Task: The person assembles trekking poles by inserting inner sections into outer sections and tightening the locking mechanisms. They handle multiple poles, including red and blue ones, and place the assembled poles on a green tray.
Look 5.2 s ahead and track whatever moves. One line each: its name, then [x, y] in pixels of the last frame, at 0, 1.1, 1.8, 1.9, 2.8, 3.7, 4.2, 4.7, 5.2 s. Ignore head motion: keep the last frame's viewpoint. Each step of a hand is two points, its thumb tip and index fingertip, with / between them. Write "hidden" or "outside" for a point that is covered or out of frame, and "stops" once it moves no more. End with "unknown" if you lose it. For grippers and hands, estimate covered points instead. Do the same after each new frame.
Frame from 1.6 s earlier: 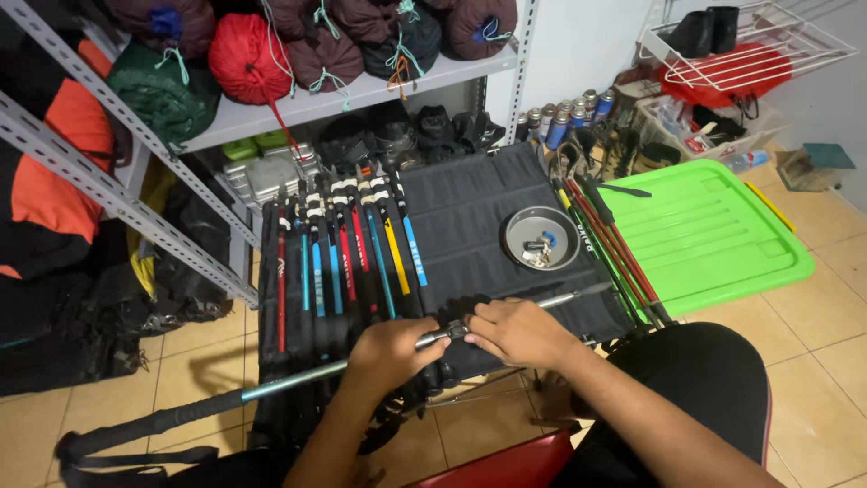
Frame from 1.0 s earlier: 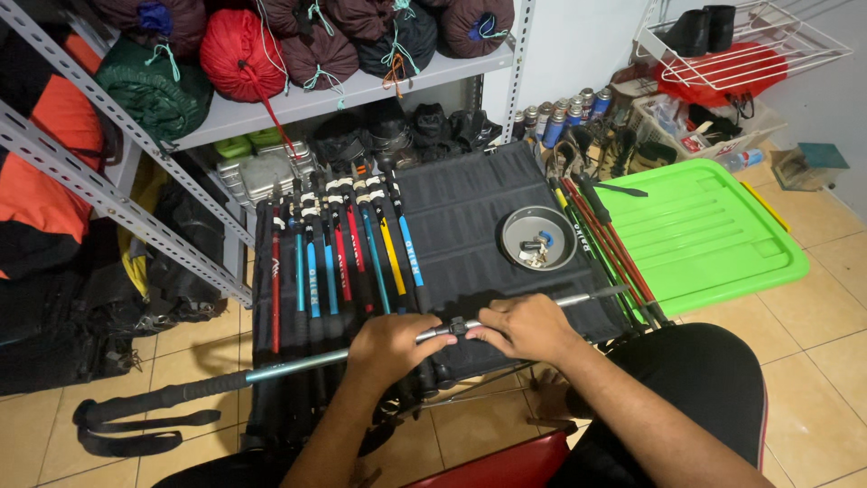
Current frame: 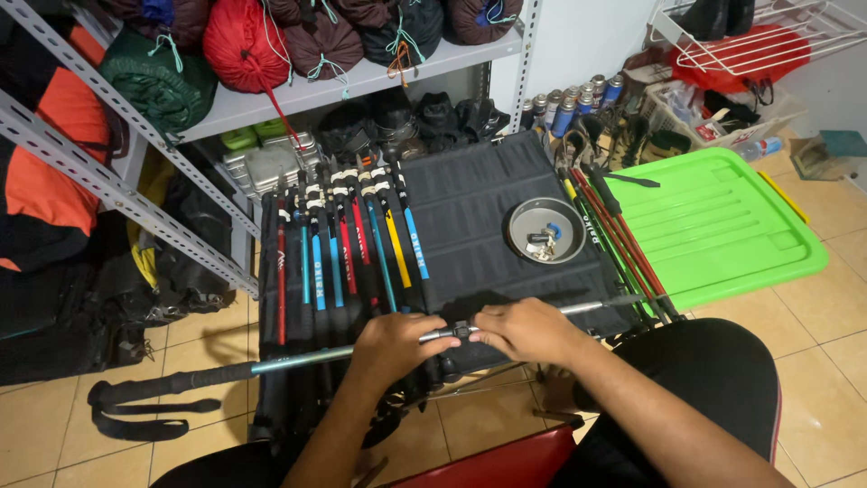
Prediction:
teal trekking pole upper section with black grip: [244, 371] [239, 373] [229, 378] [232, 372] [244, 361] [270, 346] [237, 374] [262, 368] [269, 363]
thin silver pole section with black tip: [577, 309] [567, 300] [578, 292] [574, 298] [588, 304] [557, 304] [518, 298] [493, 257] [453, 240]
silver middle pole section with black clamp: [432, 336] [427, 332] [428, 329] [429, 329] [431, 328] [437, 332] [404, 311] [435, 320] [437, 329]
left hand: [452, 344]/[444, 329] [449, 337]/[439, 322] [451, 334]/[441, 319] [448, 336]/[437, 324] [450, 335]/[441, 320] [449, 336]/[450, 322] [405, 318]/[411, 298] [450, 336]/[424, 317] [446, 342]/[424, 328]
right hand: [476, 338]/[478, 329] [467, 330]/[484, 328] [473, 331]/[517, 318] [473, 336]/[510, 320] [470, 330]/[491, 326] [471, 333]/[470, 322] [536, 309]/[535, 304] [489, 279]/[497, 273] [460, 272]/[470, 262]

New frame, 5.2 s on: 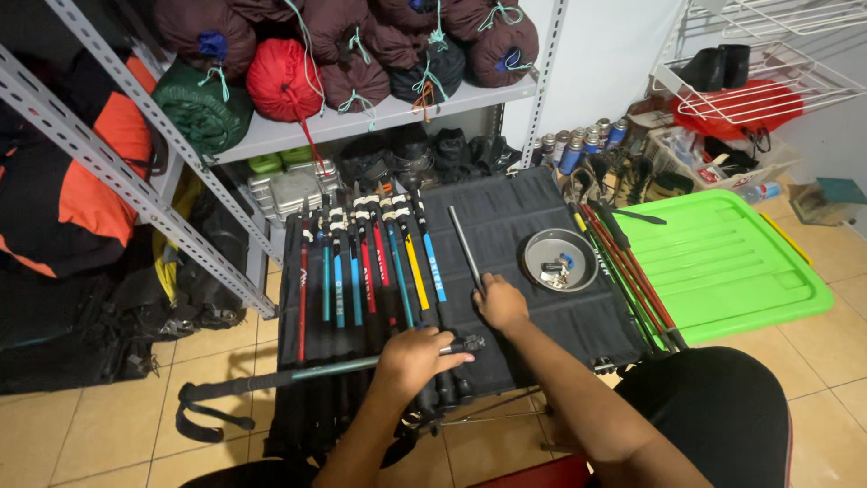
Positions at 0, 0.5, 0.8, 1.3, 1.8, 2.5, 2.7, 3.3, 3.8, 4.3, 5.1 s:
teal trekking pole upper section with black grip: [293, 375] [298, 373] [313, 373] [325, 376] [337, 365] [335, 360] [335, 364] [330, 369] [324, 364] [338, 370] [335, 371]
silver middle pole section with black clamp: [455, 348] [465, 352] [478, 347] [487, 338] [494, 348] [499, 344] [505, 339] [503, 332] [507, 330] [545, 330] [558, 321]
left hand: [464, 361]/[443, 347] [475, 363]/[453, 353] [475, 359]/[460, 348] [467, 359]/[447, 340] [481, 362]/[472, 336] [469, 357]/[474, 328] [467, 357]/[473, 327] [459, 353]/[464, 329] [452, 350]/[457, 329] [465, 361]/[472, 335] [463, 357]/[470, 334]
right hand: [476, 295]/[486, 287] [494, 322]/[492, 320] [498, 355]/[486, 338] [516, 340]/[502, 332] [496, 359]/[498, 350] [493, 351]/[507, 348] [496, 351]/[520, 341] [498, 344]/[519, 332] [510, 339]/[520, 335] [495, 348]/[508, 348] [495, 347]/[514, 341]

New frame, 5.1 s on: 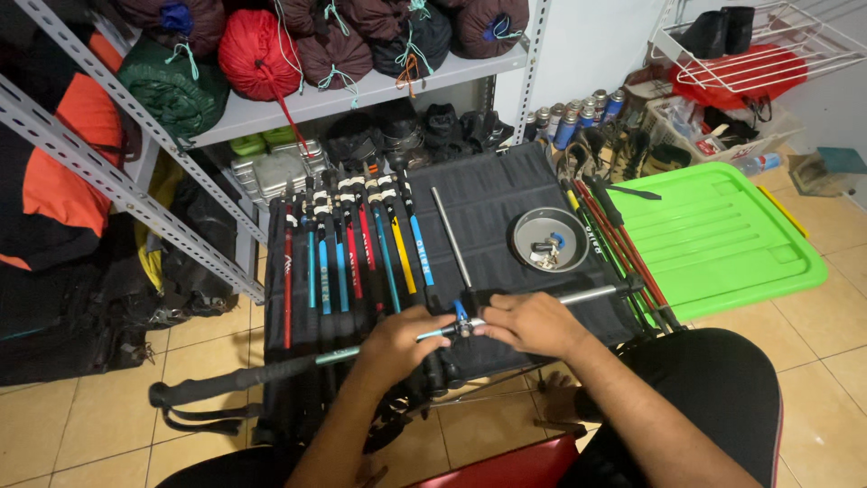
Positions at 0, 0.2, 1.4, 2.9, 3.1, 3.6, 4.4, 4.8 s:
silver middle pole section with black clamp: [542, 305] [540, 301] [559, 303] [577, 294] [577, 292] [581, 296] [601, 306] [605, 306]
right hand: [478, 332]/[498, 326] [487, 322]/[506, 317] [488, 326]/[510, 324] [496, 325]/[510, 321] [497, 326]/[514, 322] [491, 334]/[511, 324] [478, 337]/[499, 330] [474, 338]/[500, 329]

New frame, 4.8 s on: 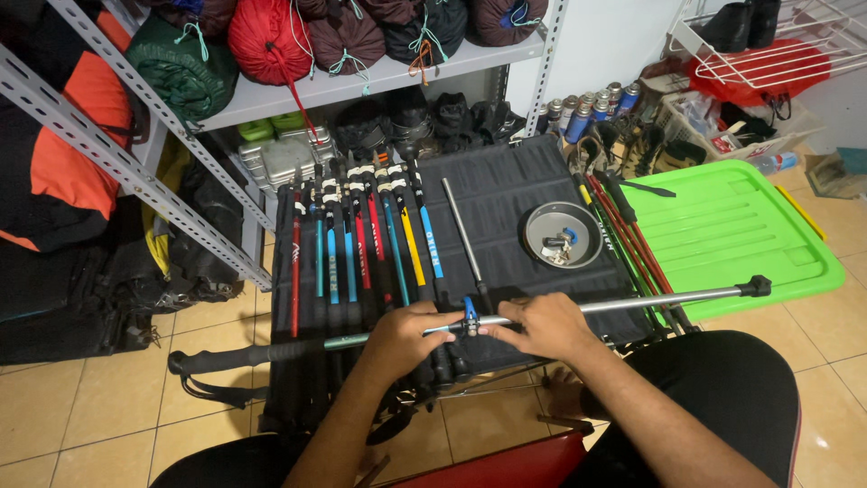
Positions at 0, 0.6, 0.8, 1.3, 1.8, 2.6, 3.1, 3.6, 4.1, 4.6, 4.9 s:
teal trekking pole upper section with black grip: [322, 346] [321, 345] [321, 345] [321, 350] [327, 349] [322, 355] [323, 347] [270, 350] [314, 347] [347, 352] [352, 345]
silver middle pole section with black clamp: [620, 304] [622, 303] [623, 302] [606, 300] [621, 301] [601, 308] [601, 310] [499, 295] [505, 213] [484, 234] [482, 244]
left hand: [453, 338]/[462, 315] [449, 338]/[462, 314] [449, 337]/[461, 313] [451, 337]/[463, 295] [448, 335]/[459, 305] [444, 326]/[449, 300] [456, 327]/[446, 300] [376, 297]/[377, 281] [430, 313]/[424, 285] [444, 317]/[439, 296] [454, 317]/[452, 293]
right hand: [485, 333]/[511, 324] [485, 332]/[526, 325] [485, 330]/[527, 326] [482, 328]/[509, 321] [485, 329]/[521, 322] [511, 306]/[519, 307] [481, 321]/[493, 323] [538, 311]/[543, 302] [517, 284]/[524, 282] [504, 292]/[506, 285] [496, 299]/[502, 284]

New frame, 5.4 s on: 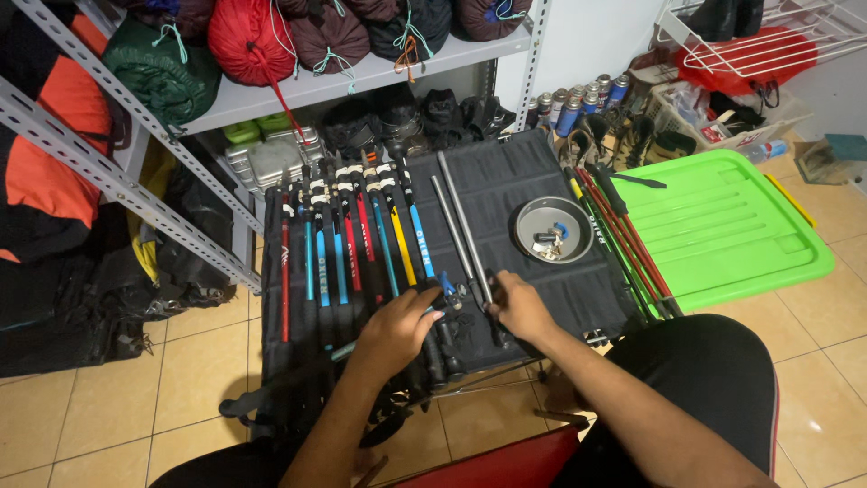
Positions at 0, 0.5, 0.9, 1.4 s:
right hand: [490, 307]/[494, 288] [475, 311]/[478, 291] [469, 321]/[478, 316] [473, 317]/[483, 313]

